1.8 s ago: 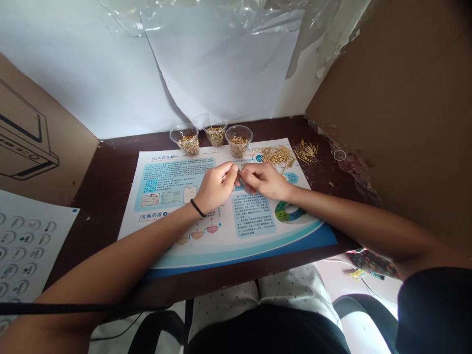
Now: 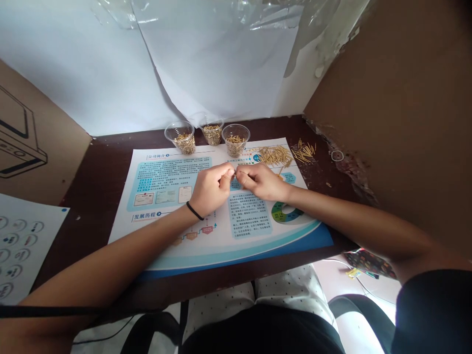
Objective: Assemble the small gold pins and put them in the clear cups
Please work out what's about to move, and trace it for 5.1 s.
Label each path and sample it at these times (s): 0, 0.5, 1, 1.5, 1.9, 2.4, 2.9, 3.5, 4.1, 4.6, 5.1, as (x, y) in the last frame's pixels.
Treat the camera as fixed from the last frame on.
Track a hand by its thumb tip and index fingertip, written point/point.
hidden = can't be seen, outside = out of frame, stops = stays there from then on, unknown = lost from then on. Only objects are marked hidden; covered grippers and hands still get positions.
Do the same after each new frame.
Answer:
thin gold pin assembly: (235, 172) (233, 170) (230, 164) (223, 157) (221, 157) (222, 156) (223, 157) (230, 162) (231, 162) (233, 163) (233, 165)
small gold pin piece: hidden hidden hidden hidden hidden hidden (227, 130) (238, 157) (234, 164) stops
left hand: (231, 170)/(230, 184) (228, 169)/(228, 181) (228, 161)/(228, 175) (225, 160)/(223, 163) (221, 155)/(222, 165) (221, 155)/(223, 165) (222, 156)/(222, 165) (229, 163)/(230, 173) (229, 163)/(229, 176) (230, 166)/(231, 176) (229, 168)/(232, 178)
right hand: (236, 175)/(249, 184) (233, 173)/(245, 183) (233, 167)/(237, 180) (239, 129)/(239, 135) (238, 135)/(232, 142) (233, 138)/(231, 140) (230, 132)/(230, 136) (232, 158)/(243, 172) (233, 163)/(241, 177) (232, 165)/(242, 179) (232, 168)/(246, 181)

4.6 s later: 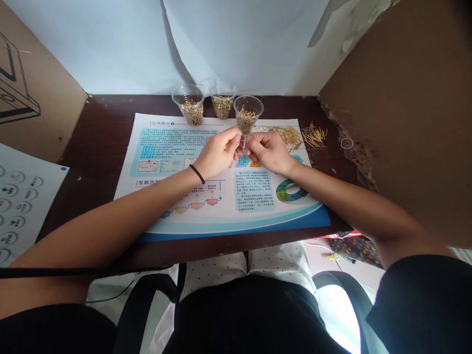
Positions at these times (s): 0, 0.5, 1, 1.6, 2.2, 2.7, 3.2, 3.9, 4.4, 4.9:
right hand: (243, 137)/(250, 155) (242, 141)/(254, 157) (243, 140)/(254, 156) (241, 143)/(255, 157) (242, 143)/(257, 156) (241, 140)/(255, 155) (241, 142)/(252, 158) (239, 137)/(246, 158) (242, 139)/(246, 145) (245, 142)/(246, 147)

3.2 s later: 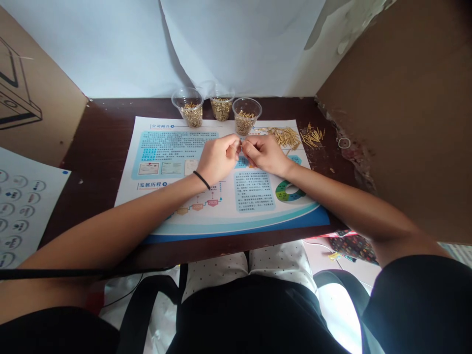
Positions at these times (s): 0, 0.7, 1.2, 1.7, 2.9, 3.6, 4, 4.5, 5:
thin gold pin assembly: (240, 143) (239, 142) (241, 141) (241, 145) (238, 152) (238, 151) (238, 150) (239, 152) (245, 146)
left hand: (235, 145)/(236, 158) (237, 145)/(235, 156) (238, 141)/(238, 152) (240, 149)/(240, 154) (224, 107)/(227, 114) (214, 95)/(223, 99) (214, 100)/(218, 100) (222, 88)/(220, 92) (233, 136)/(230, 148)
right hand: (240, 144)/(251, 159) (239, 139)/(246, 160) (241, 140)/(245, 146) (245, 144)/(246, 148) (242, 152)/(244, 157) (243, 153)/(244, 158) (243, 154)/(244, 159) (245, 153)/(246, 158) (245, 144)/(257, 154)

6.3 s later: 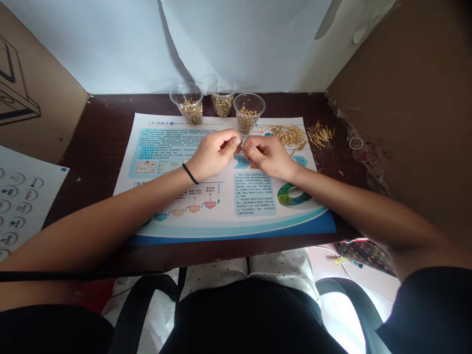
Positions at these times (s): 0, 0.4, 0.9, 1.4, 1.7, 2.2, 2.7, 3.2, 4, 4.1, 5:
small gold pin piece: (240, 141) (239, 144) (237, 141) (235, 138) (234, 136) (231, 130) (233, 133) (235, 137) stops
left hand: (239, 139)/(235, 152) (235, 143)/(235, 154) (233, 144)/(232, 157) (235, 141)/(235, 144) (232, 139)/(235, 138) (234, 129)/(226, 139) (236, 130)/(227, 149) (232, 137)/(230, 146) (236, 138)/(233, 149) stops
right hand: (242, 146)/(253, 160) (241, 148)/(253, 159) (239, 146)/(247, 159) (237, 146)/(242, 157) (236, 147)/(242, 160) (242, 142)/(243, 153) (241, 143)/(246, 158) (239, 138)/(245, 160) (238, 139)/(250, 158) stops

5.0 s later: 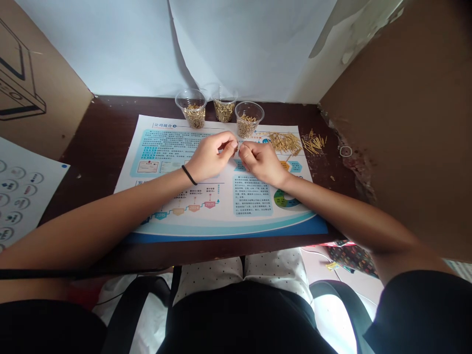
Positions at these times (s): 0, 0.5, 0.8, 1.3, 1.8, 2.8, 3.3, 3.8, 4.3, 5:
thin gold pin assembly: (239, 146) (236, 146) (235, 146) (236, 146) (242, 149) (240, 159) (240, 157) (239, 158) (239, 157) (236, 151)
left hand: (235, 144)/(232, 154) (232, 147)/(231, 157) (233, 146)/(231, 155) (232, 139)/(231, 151) (239, 150)/(238, 157) (241, 160)/(234, 169) (241, 160)/(239, 166) (242, 162)/(238, 168) (240, 161)/(239, 166) (236, 144)/(232, 153)
right hand: (238, 146)/(249, 162) (236, 147)/(246, 163) (233, 143)/(240, 163) (238, 143)/(240, 146) (244, 141)/(245, 148) (233, 161)/(245, 159) (231, 160)/(245, 158) (233, 161)/(245, 158) (236, 158)/(244, 157) (236, 154)/(239, 161)

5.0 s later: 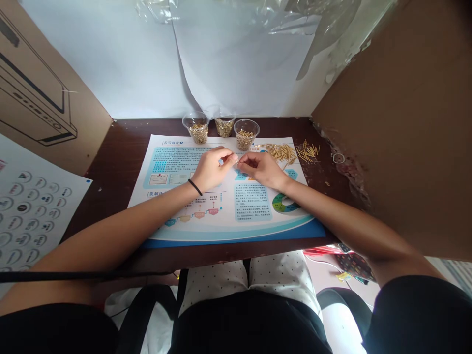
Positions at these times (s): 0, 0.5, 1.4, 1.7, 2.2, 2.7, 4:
thin gold pin assembly: (236, 162) (221, 146) (228, 153) (233, 155) (234, 155) stops
small gold pin piece: hidden hidden (202, 113) (234, 155) (236, 155) (241, 153) (241, 158)
left hand: (236, 156)/(232, 164) (222, 146)/(223, 152) (228, 155)/(233, 154) (231, 155)/(235, 158) (229, 156)/(235, 157) (236, 154)/(231, 163) (240, 152)/(233, 164)
right hand: (237, 165)/(240, 171) (194, 122)/(192, 126) (200, 112)/(204, 124) (236, 156)/(238, 154) (241, 154)/(238, 155) (241, 148)/(245, 154) (238, 152)/(245, 167)

